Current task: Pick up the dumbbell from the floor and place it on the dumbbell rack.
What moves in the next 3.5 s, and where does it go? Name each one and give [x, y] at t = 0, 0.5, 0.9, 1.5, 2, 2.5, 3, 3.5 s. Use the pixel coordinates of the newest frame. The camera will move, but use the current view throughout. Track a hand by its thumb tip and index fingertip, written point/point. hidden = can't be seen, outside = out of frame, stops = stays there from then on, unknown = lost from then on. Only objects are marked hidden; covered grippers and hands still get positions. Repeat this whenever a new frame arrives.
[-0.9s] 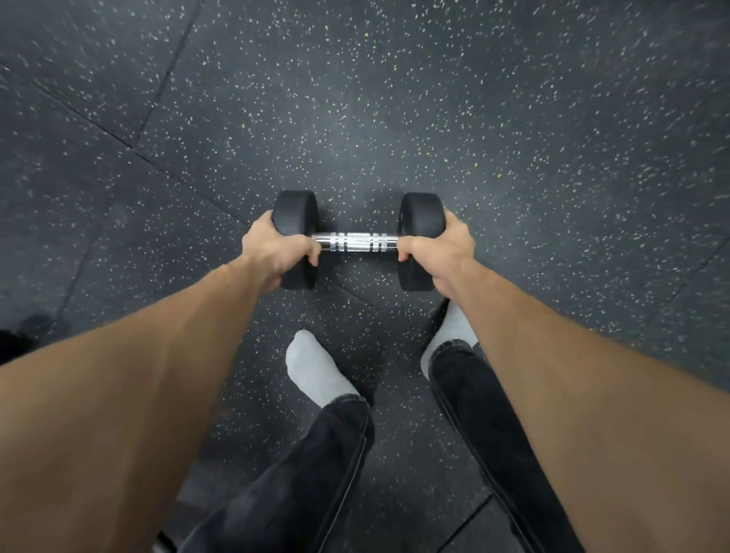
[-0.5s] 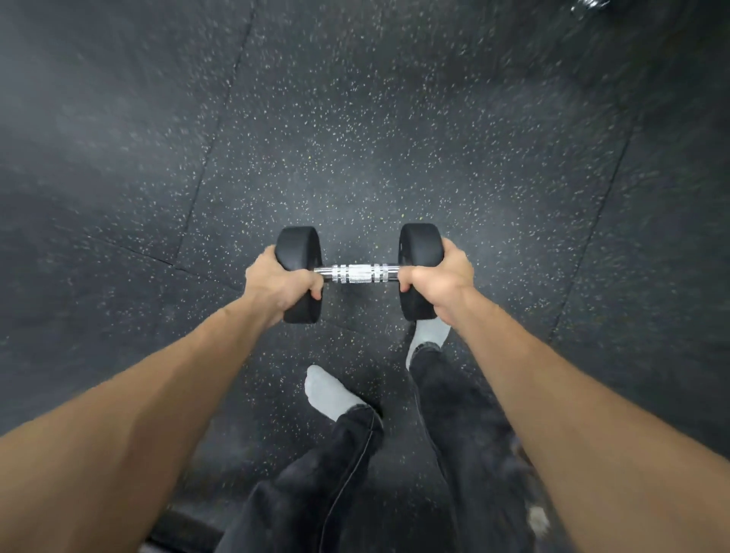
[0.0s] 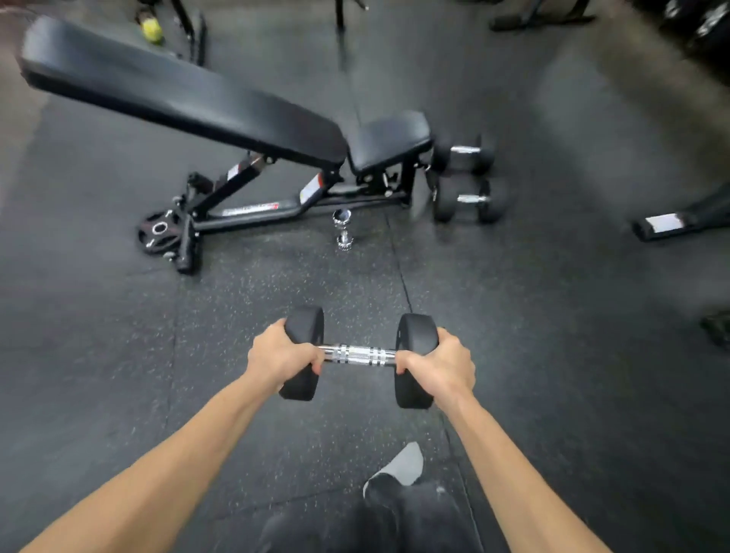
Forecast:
black dumbbell with chrome handle: [359, 356] [718, 168] outside hidden hidden outside outside outside
left hand: [321, 367]/[306, 343] [667, 153]/[609, 119] outside unknown
right hand: [395, 364]/[414, 350] outside outside unknown

